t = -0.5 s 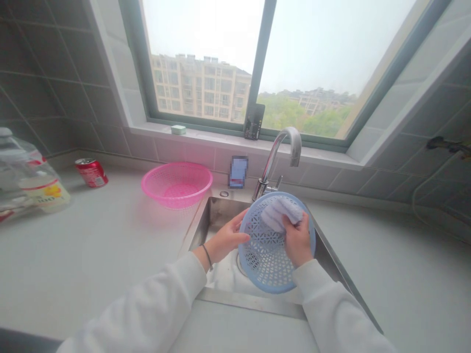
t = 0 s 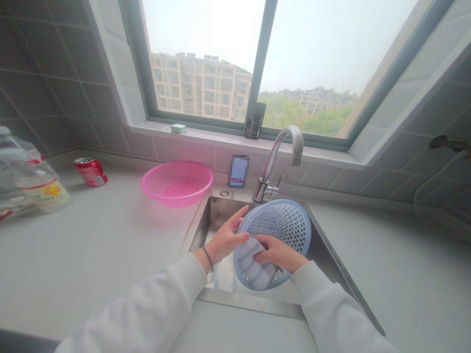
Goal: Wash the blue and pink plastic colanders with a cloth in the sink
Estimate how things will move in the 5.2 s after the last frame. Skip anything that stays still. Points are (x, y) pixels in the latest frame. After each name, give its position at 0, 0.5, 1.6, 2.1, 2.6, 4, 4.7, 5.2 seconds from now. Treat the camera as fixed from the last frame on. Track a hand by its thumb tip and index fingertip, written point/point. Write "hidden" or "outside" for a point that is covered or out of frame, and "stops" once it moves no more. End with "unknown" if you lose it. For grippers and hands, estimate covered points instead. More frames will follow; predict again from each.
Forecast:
blue plastic colander: (274, 240) (267, 237) (269, 236) (254, 223) (251, 229) hidden (194, 194) (171, 182)
pink plastic colander: (177, 183) (177, 183) (177, 183) (177, 183) (177, 183) (137, 144) (160, 151) (217, 177)
pale lavender striped cloth: (255, 264) (277, 228) (253, 248) (288, 221) (287, 228) hidden (214, 192) (293, 212)
left hand: (251, 235)/(248, 207) (253, 238)/(251, 210) (247, 224)/(247, 206) (233, 211)/(235, 199) (223, 207)/(230, 200) (154, 182)/(165, 187) (168, 185)/(175, 191) (183, 197)/(184, 204)
right hand: (257, 258)/(250, 248) (282, 228)/(280, 221) (260, 245)/(252, 234) (293, 218)/(295, 213) (291, 221)/(288, 215) unknown

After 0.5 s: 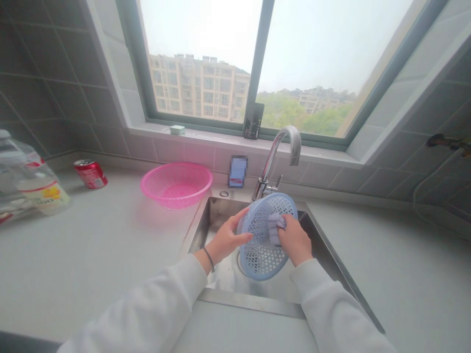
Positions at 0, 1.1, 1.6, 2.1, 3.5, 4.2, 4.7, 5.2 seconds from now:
blue plastic colander: (266, 236) (269, 236) (253, 223) (250, 229) hidden (194, 194) (171, 183) (171, 183)
pink plastic colander: (177, 184) (177, 184) (177, 184) (177, 184) (136, 145) (159, 152) (216, 178) (256, 228)
pale lavender striped cloth: (276, 227) (252, 248) (287, 221) (286, 227) hidden (214, 193) (292, 212) (282, 213)
left hand: (253, 238)/(250, 210) (246, 224)/(246, 206) (232, 212)/(234, 200) (223, 207)/(229, 201) (153, 184)/(164, 188) (167, 186)/(175, 192) (182, 198)/(183, 205) (229, 222)/(229, 225)
right hand: (281, 228)/(280, 220) (259, 244)/(251, 234) (292, 217)/(294, 212) (290, 221)/(287, 215) unknown

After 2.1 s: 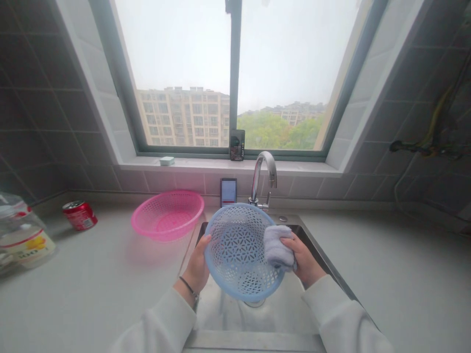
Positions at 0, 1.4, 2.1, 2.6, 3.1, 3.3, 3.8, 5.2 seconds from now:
blue plastic colander: (244, 252) hidden (185, 222) (161, 214) stops
pink plastic colander: (169, 215) (123, 187) (146, 189) (204, 206) (249, 251) (257, 263) (263, 262) hidden
pale lavender striped cloth: (278, 246) hidden (204, 219) (282, 229) (272, 233) (259, 246) (254, 248) (251, 251)
left hand: (212, 235)/(220, 226) (140, 223)/(151, 225) (155, 222)/(163, 227) (171, 232)/(172, 240) (221, 249)/(221, 253) (232, 262)/(232, 258) (241, 267)/(235, 246) unknown

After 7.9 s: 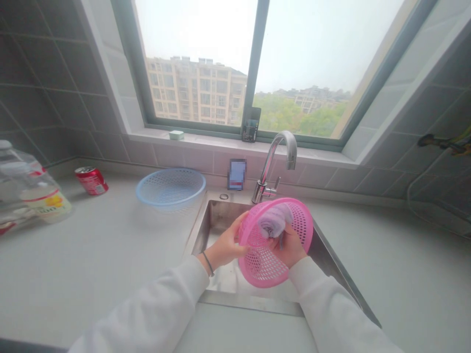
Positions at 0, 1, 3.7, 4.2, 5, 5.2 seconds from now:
pink plastic colander: (274, 241) (271, 239) (270, 232) (284, 239) (276, 248) (280, 246)
pale lavender striped cloth: (274, 221) (261, 239) (272, 239) (260, 230) (258, 227) (277, 215)
left hand: (255, 251)/(250, 213) (254, 251)/(250, 213) (230, 257)/(234, 247) (257, 248)/(251, 222) (250, 239)/(251, 223) (252, 246)/(251, 216)
right hand: (272, 218)/(267, 219) (259, 229)/(254, 228) (276, 225)/(267, 217) (260, 231)/(255, 226) (258, 229)/(261, 218) (276, 219)/(281, 209)

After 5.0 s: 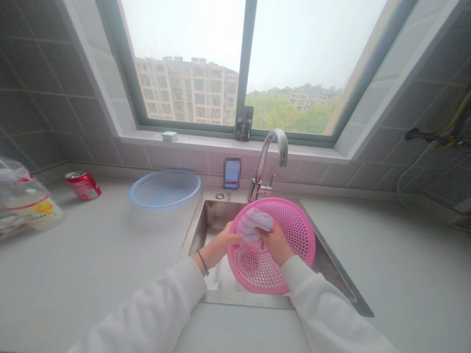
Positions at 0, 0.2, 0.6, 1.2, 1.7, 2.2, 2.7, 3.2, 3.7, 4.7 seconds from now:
pale lavender striped cloth: (254, 225) (272, 212) (248, 233) (269, 215) (254, 227) (262, 217) (257, 223) (249, 231) (253, 230) (263, 219)
left hand: (245, 237)/(247, 221) (247, 243)/(246, 215) (242, 237)/(241, 210) (242, 235)/(243, 212) stops
right hand: (253, 227)/(256, 216) (271, 217)/(276, 206) (243, 244)/(245, 226) (266, 218)/(268, 209) (248, 229)/(248, 219) (260, 220)/(262, 210) (251, 228)/(253, 218) (246, 237)/(247, 226) (249, 235)/(249, 225) (259, 221)/(260, 212)

